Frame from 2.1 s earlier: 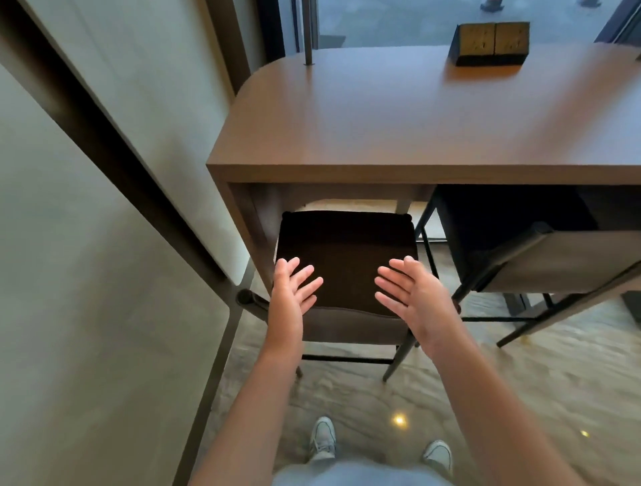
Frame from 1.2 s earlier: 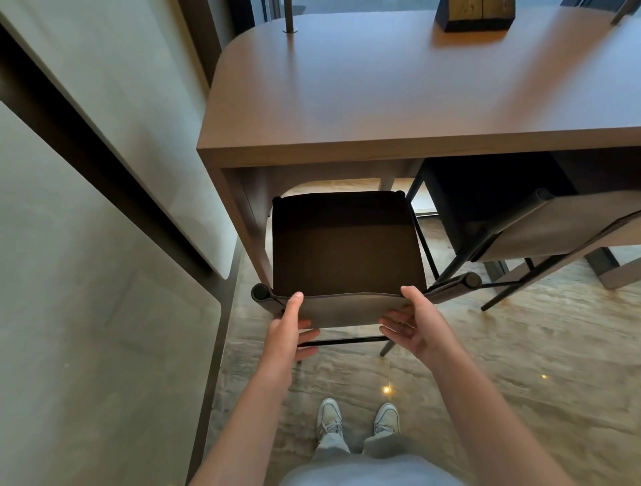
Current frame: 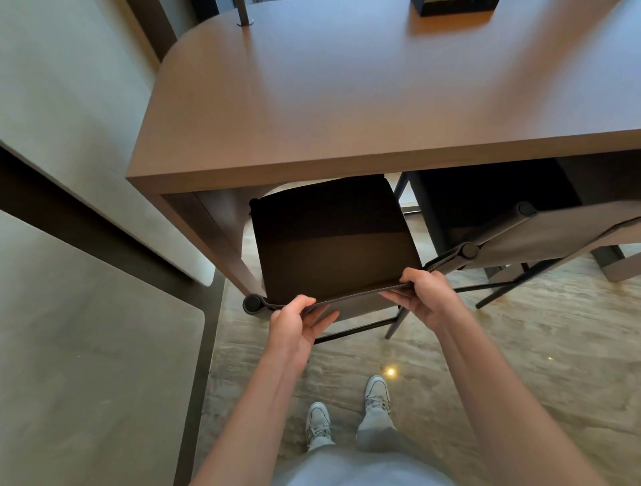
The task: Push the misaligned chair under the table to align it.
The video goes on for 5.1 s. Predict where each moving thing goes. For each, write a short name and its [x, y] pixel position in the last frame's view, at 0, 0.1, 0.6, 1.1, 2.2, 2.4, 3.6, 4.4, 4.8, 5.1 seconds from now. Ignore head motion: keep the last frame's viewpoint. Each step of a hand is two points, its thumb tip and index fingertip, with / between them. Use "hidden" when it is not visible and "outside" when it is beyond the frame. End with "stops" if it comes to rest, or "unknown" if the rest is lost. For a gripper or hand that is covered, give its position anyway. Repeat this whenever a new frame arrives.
dark bar chair with grey backrest: [339, 261] [343, 258] [356, 259] [358, 259] [334, 257] [324, 248] [303, 234] [325, 231] [334, 229] [333, 248]
left hand: [319, 302]/[314, 296] [326, 301]/[323, 293] [331, 301]/[332, 288] [333, 300]/[334, 294] [279, 286]/[288, 278] [259, 257]/[271, 253] [268, 232]/[268, 237] [298, 247]/[302, 240] [301, 235]/[303, 239] [299, 219]/[307, 207]
right hand: [397, 282]/[388, 277] [403, 278]/[396, 273] [409, 278]/[408, 271] [407, 279]/[408, 270] [356, 282]/[357, 278] [334, 267]/[339, 261] [361, 243]/[358, 245] [377, 239]/[379, 238] [385, 226]/[386, 235] [410, 222]/[405, 221]

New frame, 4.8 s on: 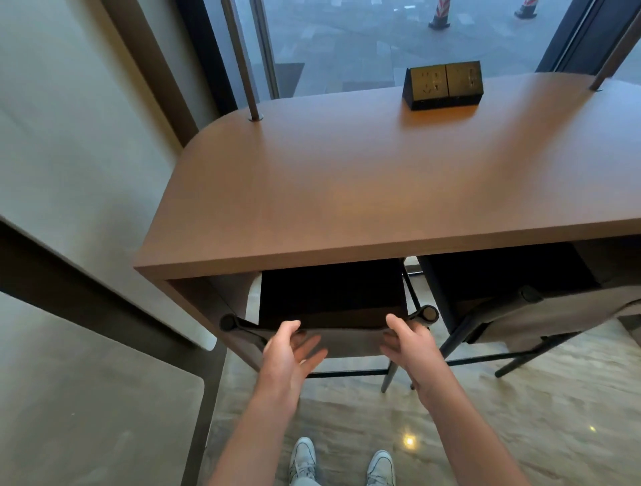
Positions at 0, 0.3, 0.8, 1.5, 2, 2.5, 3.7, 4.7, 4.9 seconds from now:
dark bar chair with grey backrest: [334, 316] [318, 319] stops
left hand: [300, 324]/[303, 325] [296, 319]/[305, 301] [297, 289]/[325, 258] unknown
right hand: [385, 314]/[387, 320] [409, 316]/[405, 309] [492, 319]/[466, 288] unknown

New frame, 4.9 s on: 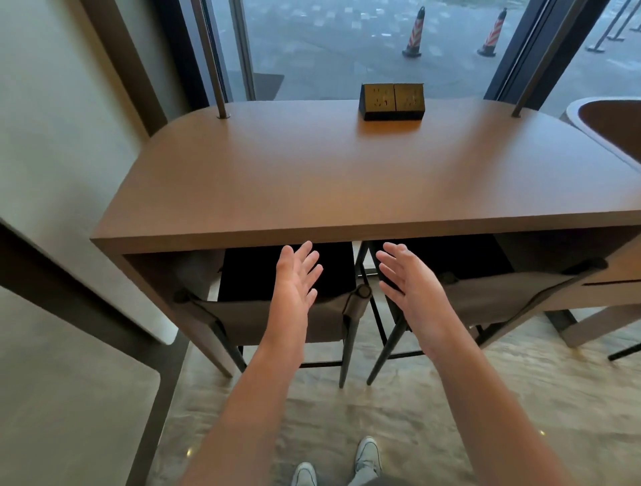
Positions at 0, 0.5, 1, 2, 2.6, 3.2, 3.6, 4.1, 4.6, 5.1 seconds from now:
dark bar chair with grey backrest: [265, 306] [265, 306] [285, 300] [292, 311] stops
dark bar chair with grey backrest: [463, 286] [463, 286] [463, 286] [463, 286] [463, 286] [463, 286] [463, 286] [479, 284] [482, 283] [484, 283]
left hand: [289, 249]/[315, 240] [347, 280]/[329, 265] [328, 301]/[317, 287] [337, 301]/[336, 304] [370, 284]/[359, 279] [375, 224]/[378, 227] [424, 228]/[421, 237] [472, 288]/[468, 275] [458, 289]/[462, 277] [464, 279]/[461, 273]
right hand: [388, 249]/[385, 241] [373, 281]/[370, 266] [357, 296]/[356, 282] [373, 301]/[372, 281] [393, 285]/[392, 267] [467, 232]/[447, 226] [488, 236]/[479, 229] [522, 280]/[507, 268] [520, 273]/[511, 270] [519, 270]/[508, 267]

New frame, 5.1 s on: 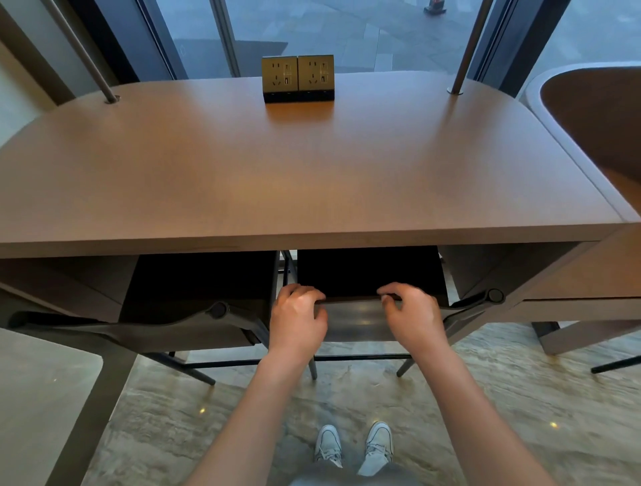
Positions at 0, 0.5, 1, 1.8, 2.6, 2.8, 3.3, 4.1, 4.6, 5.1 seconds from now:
left hand: [316, 303]/[322, 293] [357, 236]/[364, 234] [616, 218]/[593, 211] unknown
right hand: [386, 295]/[378, 289] [486, 260]/[461, 253] outside unknown

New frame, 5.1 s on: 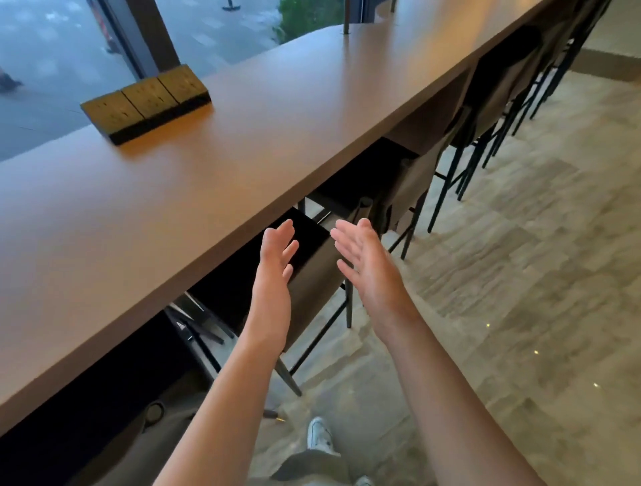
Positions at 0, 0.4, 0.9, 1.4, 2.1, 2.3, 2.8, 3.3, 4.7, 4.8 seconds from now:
dark bar chair with grey backrest: [285, 281] [285, 281] [285, 281] [285, 281] [307, 264] [308, 265] [310, 263] [307, 265] [286, 279] [283, 280]
left hand: [272, 229]/[295, 213] [226, 205]/[251, 192] [273, 216]/[280, 210] [294, 247]/[312, 245] [316, 250]/[312, 251] [320, 253]/[322, 245] [322, 256]/[323, 248] [309, 261]/[309, 266] [248, 321]/[250, 321] [245, 320]/[250, 318]
right hand: [361, 220]/[337, 217] [295, 191]/[280, 199] [322, 177]/[302, 194] [353, 196]/[343, 209] [354, 200]/[357, 216] [353, 202]/[349, 208] [357, 202]/[354, 210] [356, 215]/[356, 231] [248, 322]/[252, 331] [244, 323]/[248, 332]

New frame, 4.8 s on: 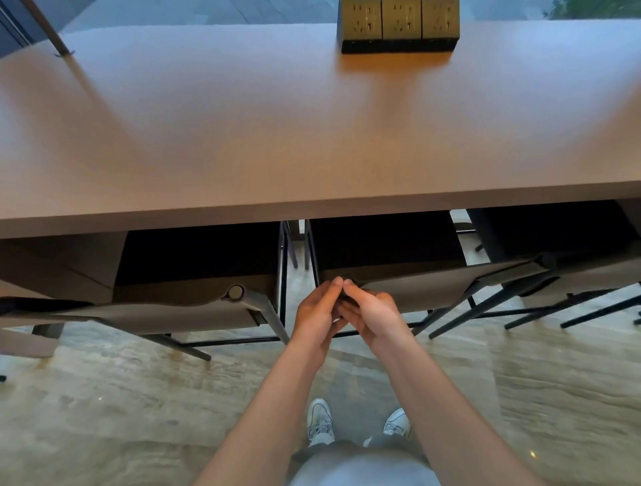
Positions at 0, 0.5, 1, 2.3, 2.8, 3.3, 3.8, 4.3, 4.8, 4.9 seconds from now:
dark bar chair with grey backrest: [185, 296] [185, 296] [185, 296] [190, 292] [197, 292] [202, 281] stops
left hand: [342, 280]/[346, 281] [331, 274]/[331, 276] [332, 276]/[329, 277] [242, 275]/[243, 279] [256, 272]/[256, 277] [258, 276]/[270, 297] [337, 259]/[335, 266] [374, 247]/[353, 246] [591, 236]/[558, 221] outside/[612, 216]
right hand: [340, 282]/[337, 291] [376, 265]/[382, 275] [400, 265]/[408, 266] [337, 273]/[339, 277] [339, 272]/[340, 277] [345, 272]/[347, 281] [435, 266]/[427, 267] [566, 262]/[534, 253] outside outside

